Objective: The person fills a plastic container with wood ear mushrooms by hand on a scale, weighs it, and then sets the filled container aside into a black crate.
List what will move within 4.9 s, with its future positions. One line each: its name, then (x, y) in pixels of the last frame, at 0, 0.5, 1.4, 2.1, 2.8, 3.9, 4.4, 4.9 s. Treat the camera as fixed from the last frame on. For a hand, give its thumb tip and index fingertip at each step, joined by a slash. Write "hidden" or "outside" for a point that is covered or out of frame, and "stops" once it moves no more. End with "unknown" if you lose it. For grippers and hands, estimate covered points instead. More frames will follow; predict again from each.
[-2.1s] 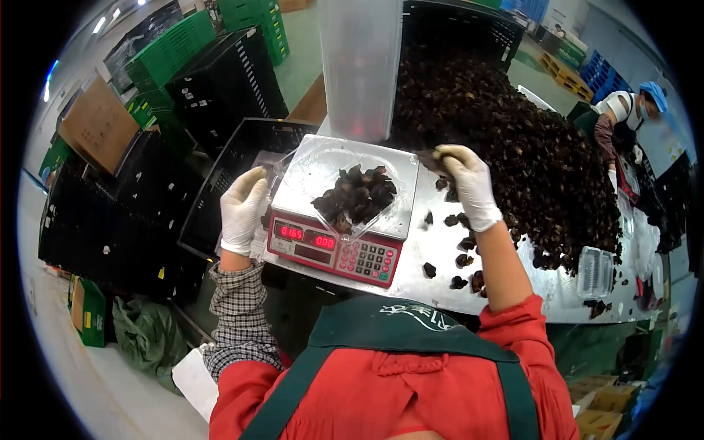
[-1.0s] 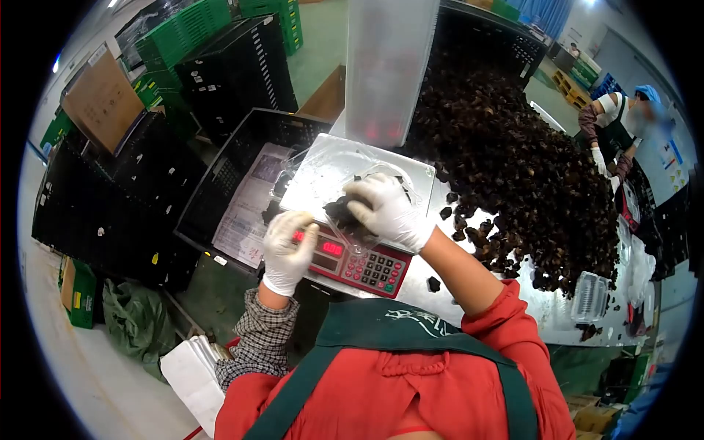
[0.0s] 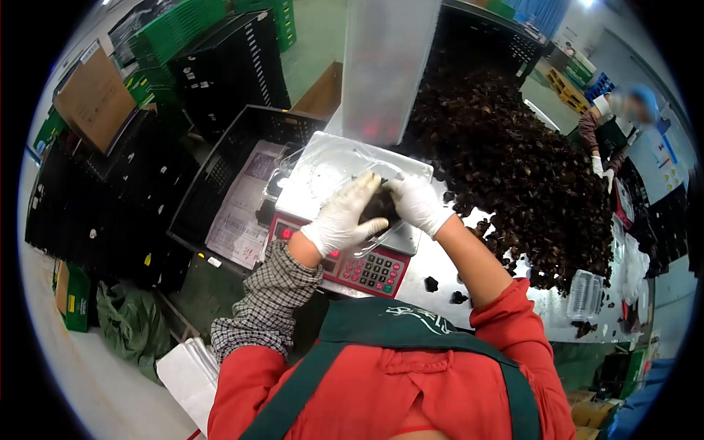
clear plastic clamshell container: (359, 200) (359, 200) (359, 200) (378, 208) (363, 189) hidden hidden hidden
left hand: (378, 221)/(375, 179) (268, 180)/(273, 183) (225, 183)/(249, 184) (353, 248)/(361, 220) (316, 232)/(311, 224) (250, 213)/(238, 211) (406, 20)/(410, 7) outside
right hand: (395, 192)/(388, 189) (437, 178)/(429, 176) (453, 181)/(447, 179) (420, 198)/(417, 200) (410, 217)/(414, 212) (520, 319)/(516, 322) (479, 306)/(474, 313) (497, 309)/(490, 312)

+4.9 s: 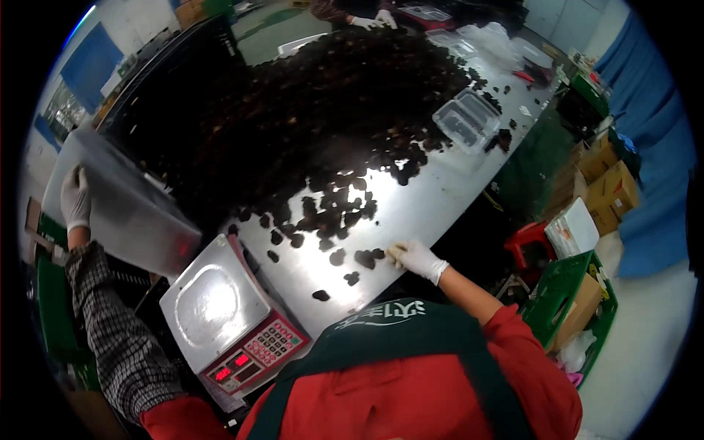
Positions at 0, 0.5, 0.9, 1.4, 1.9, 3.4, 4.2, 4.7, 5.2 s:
clear plastic clamshell container: (466, 119) (467, 117) (468, 116) (454, 114) (240, 234) (215, 319) stops
left hand: (80, 168)/(76, 165) (188, 262)/(179, 247) (212, 275)/(202, 261) (242, 257)/(231, 244) (269, 269)/(262, 250) (362, 253)/(332, 225) (336, 246)/(291, 226) (301, 200)/(280, 194) (295, 242)/(264, 233)
right hand: (389, 247)/(390, 253) (455, 144)/(458, 144) (461, 142)/(468, 139) (472, 103)/(480, 114) (296, 239)/(282, 232) (470, 201)/(467, 193) (326, 231)/(313, 213) (321, 193)/(314, 178) (286, 214)/(276, 202)

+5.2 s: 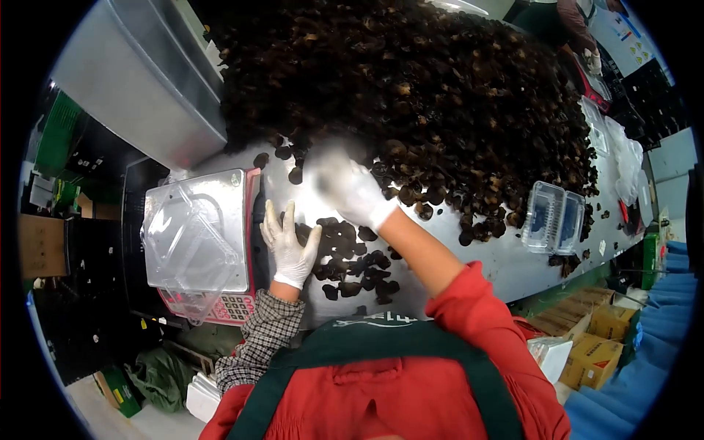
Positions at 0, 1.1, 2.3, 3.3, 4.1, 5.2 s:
handful of wood ear mushrooms: (352, 262) (352, 262) (362, 277) (365, 252) (183, 264) (196, 268)
left hand: (317, 230)/(290, 202) (328, 222)/(296, 189) (337, 280)/(315, 231) (367, 272)/(364, 237) (193, 285)/(160, 252) (120, 303)/(119, 288)
right hand: (327, 194)/(325, 173) (335, 208)/(327, 195) (402, 267)/(408, 241) (369, 268)/(370, 235) (197, 281)/(168, 237) (329, 238)/(332, 224)

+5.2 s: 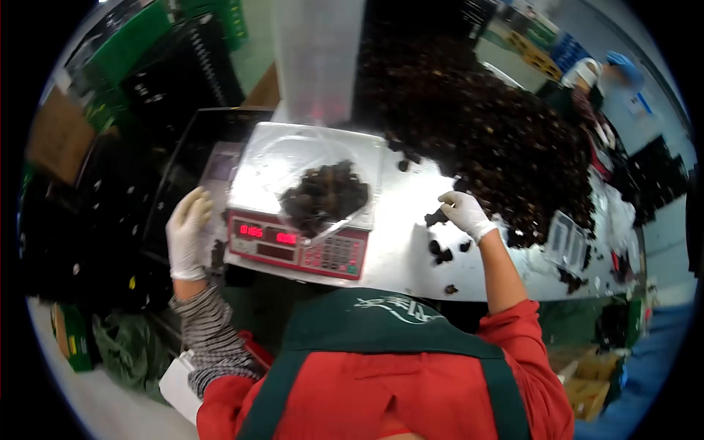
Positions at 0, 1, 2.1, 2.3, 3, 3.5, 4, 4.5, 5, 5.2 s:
clear plastic clamshell container: (317, 189) (317, 189) (276, 154) (199, 165) (212, 136) hidden hidden hidden hidden hidden
clear plastic clamshell container: (567, 242) (567, 242) (567, 242) (567, 242) (567, 242) (567, 242) (567, 242) (583, 241) (605, 219) (529, 154)
handful of wood ear mushrooms: (324, 196) (324, 196) (272, 158) (197, 174) (210, 136) hidden hidden hidden hidden hidden
left hand: (198, 200)/(200, 188) (213, 137)/(259, 140) (229, 216)/(221, 200) (210, 190)/(226, 175) (194, 121)/(207, 129) outside (409, 192)/(410, 176) (471, 208)/(472, 197) (517, 236)/(525, 219) (520, 237)/(552, 216)
right hand: (444, 206)/(442, 199) (389, 113)/(373, 123) (326, 174)/(333, 171) (231, 203)/(237, 189) (504, 243)/(501, 248) (499, 278)/(506, 274) (547, 245)/(554, 243) (570, 249)/(576, 251) (599, 231)/(598, 235) (530, 224)/(528, 223)

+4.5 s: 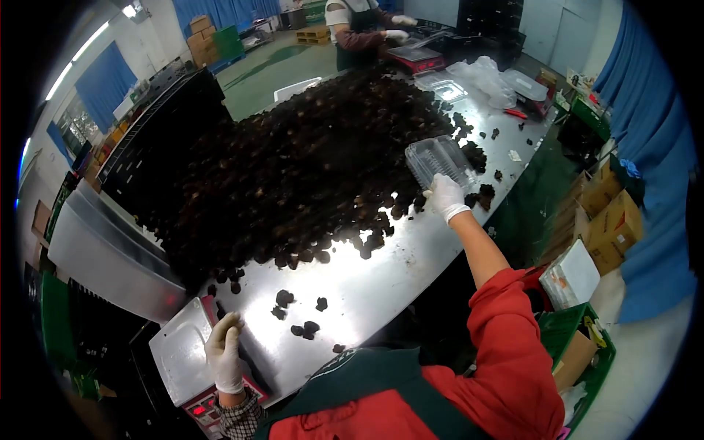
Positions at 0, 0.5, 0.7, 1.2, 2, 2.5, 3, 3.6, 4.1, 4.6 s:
clear plastic clamshell container: (440, 164) (420, 133) (247, 218) (189, 359) stops
small heap of wood ear mushrooms: hidden hidden hidden hidden (289, 321) (278, 310) (275, 302) (262, 279) stops
left hand: (233, 328)/(233, 314) (283, 312)/(277, 290) (268, 325)/(254, 296) (214, 386)/(207, 383) (314, 336)/(294, 315) (308, 329)/(279, 307) (310, 331)/(268, 308) (261, 231)/(234, 219) (265, 277)/(247, 264) (281, 329)/(253, 310)
right hand: (425, 194)/(435, 187) (414, 161)/(421, 163) (291, 283)/(288, 284) (371, 261)/(369, 247) (323, 315)/(319, 306) (289, 267)/(287, 245) (275, 244)/(274, 228) (304, 230)/(307, 213) (271, 232)/(266, 215) (305, 285)/(296, 271)

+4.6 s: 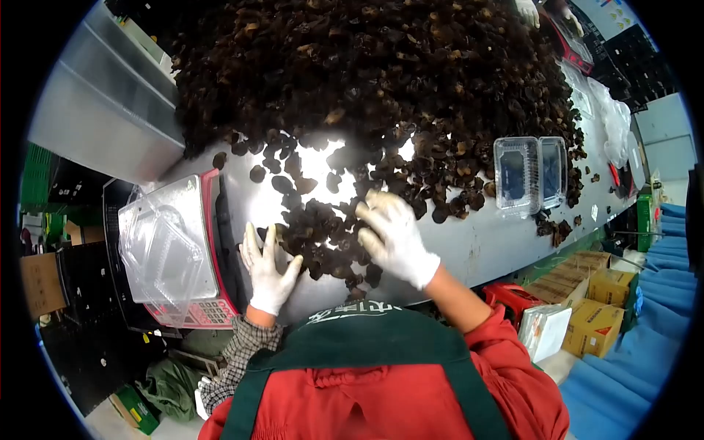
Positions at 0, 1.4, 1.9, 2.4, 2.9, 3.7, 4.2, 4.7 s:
small heap of wood ear mushrooms: (324, 240) (298, 271) (311, 272) (301, 276) (314, 273) stops
left hand: (298, 260)/(272, 226) (306, 302)/(253, 265) (305, 323)/(256, 275) (303, 310)/(249, 271) (303, 326)/(258, 288) (297, 289)/(245, 252) (299, 287)/(254, 251) (299, 288)/(256, 253)
right hand: (364, 233)/(362, 209) (278, 293)/(268, 275) (376, 274)/(379, 248) (324, 265)/(325, 255) (484, 296)/(497, 282) (469, 296)/(470, 289) (450, 293)/(468, 281) (396, 251)/(395, 239)

